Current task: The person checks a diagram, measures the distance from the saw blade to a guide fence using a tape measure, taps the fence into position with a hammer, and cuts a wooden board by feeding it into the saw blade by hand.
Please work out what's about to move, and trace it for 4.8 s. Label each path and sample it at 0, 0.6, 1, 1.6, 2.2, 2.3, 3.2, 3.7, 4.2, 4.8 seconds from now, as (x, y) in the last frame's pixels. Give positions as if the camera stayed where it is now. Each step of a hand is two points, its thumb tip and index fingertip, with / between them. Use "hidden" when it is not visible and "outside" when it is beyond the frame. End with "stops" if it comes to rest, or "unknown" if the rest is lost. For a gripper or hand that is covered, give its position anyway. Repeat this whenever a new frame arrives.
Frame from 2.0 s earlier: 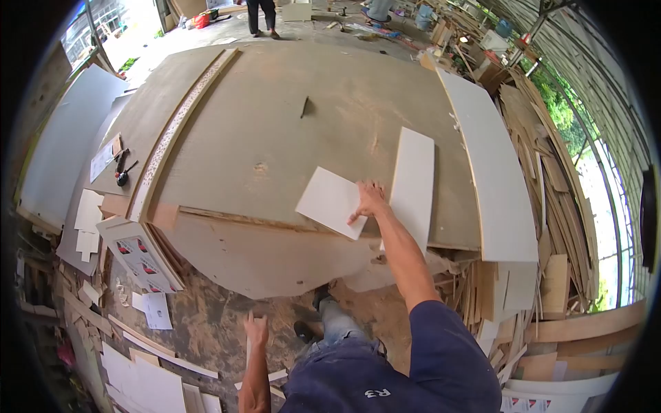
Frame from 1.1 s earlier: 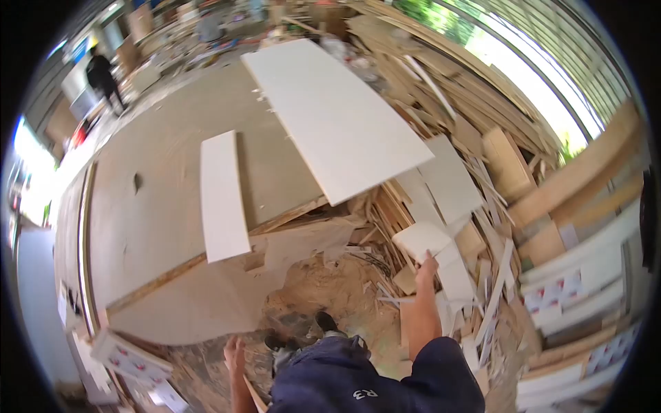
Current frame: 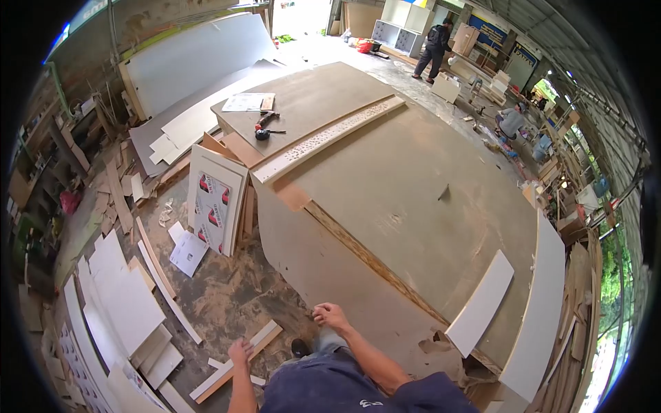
left hand: (248, 338)/(252, 340) (191, 194)/(195, 193) (204, 196)/(206, 197) (254, 114)/(253, 107) (258, 119)/(259, 111) stops
right hand: (321, 308)/(320, 310) (235, 229)/(238, 242) (304, 178)/(303, 180) (286, 138)/(292, 138) (263, 108)/(277, 101) (265, 107)/(277, 100) (273, 101)/(281, 93) unknown

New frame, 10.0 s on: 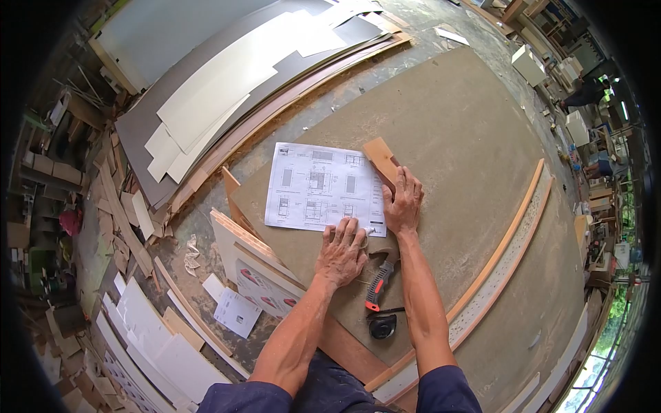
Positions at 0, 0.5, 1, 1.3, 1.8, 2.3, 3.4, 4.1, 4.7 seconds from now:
right hand: (385, 188)/(402, 169) (385, 188)/(402, 169) (384, 189)/(405, 169) (381, 189)/(407, 169) (381, 190)/(407, 170) (384, 190)/(409, 171) (373, 320)/(400, 304) stops

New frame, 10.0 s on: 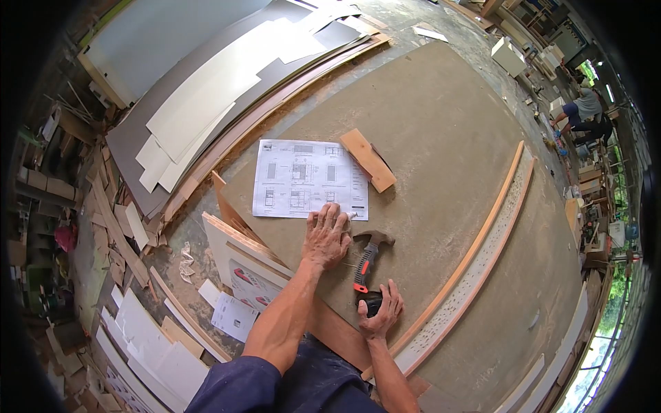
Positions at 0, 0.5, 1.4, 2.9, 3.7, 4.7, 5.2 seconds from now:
black tape measure: (371, 303) (371, 303) (370, 303) (416, 335) (486, 387) stops
long wooden guide fence with crosspiece: (484, 255) (484, 255) (484, 255) (484, 255) (475, 260) (479, 270) (475, 244)
right hand: (362, 301)/(383, 287) (361, 302)/(383, 287) (359, 303)/(383, 286) (410, 329)/(420, 320) (487, 380)/(490, 386) outside/(427, 404) (447, 370)/(435, 364)

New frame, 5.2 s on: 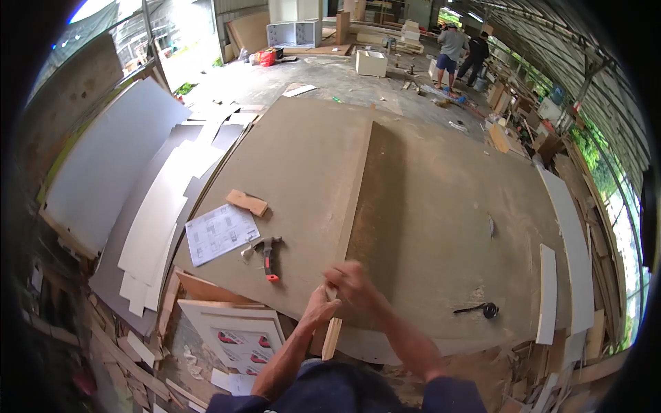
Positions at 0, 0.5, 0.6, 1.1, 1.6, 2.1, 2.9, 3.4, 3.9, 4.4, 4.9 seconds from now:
claw hammer with red and black handle: (270, 259) (275, 249) (281, 245) (385, 300) (361, 282) (364, 316) (358, 307) (343, 307) (347, 300) (348, 290) (341, 255)
long wooden guide fence with crosspiece: (353, 206) (352, 212) (353, 209) (352, 212) (344, 212) (341, 213) (339, 213) (336, 211) (333, 209) (334, 206) (337, 221)
left hand: (341, 303)/(336, 291) (343, 300)/(342, 290) (344, 300)/(343, 290) (334, 285)/(338, 291) (332, 285)/(334, 291) (330, 283)/(329, 293) (321, 280)/(320, 293) (318, 280)/(321, 291) (317, 278)/(318, 284) (319, 304)/(321, 293) (303, 333)/(304, 315)
right hand: (321, 277)/(325, 286) (272, 261)/(274, 253) (279, 248)/(279, 241) (394, 292)/(394, 295) (362, 274)/(367, 275) (371, 309)/(370, 312) (362, 300)/(364, 304) (352, 299)/(359, 303) (348, 297)/(353, 300) (353, 285)/(357, 287) (341, 253)/(351, 255)

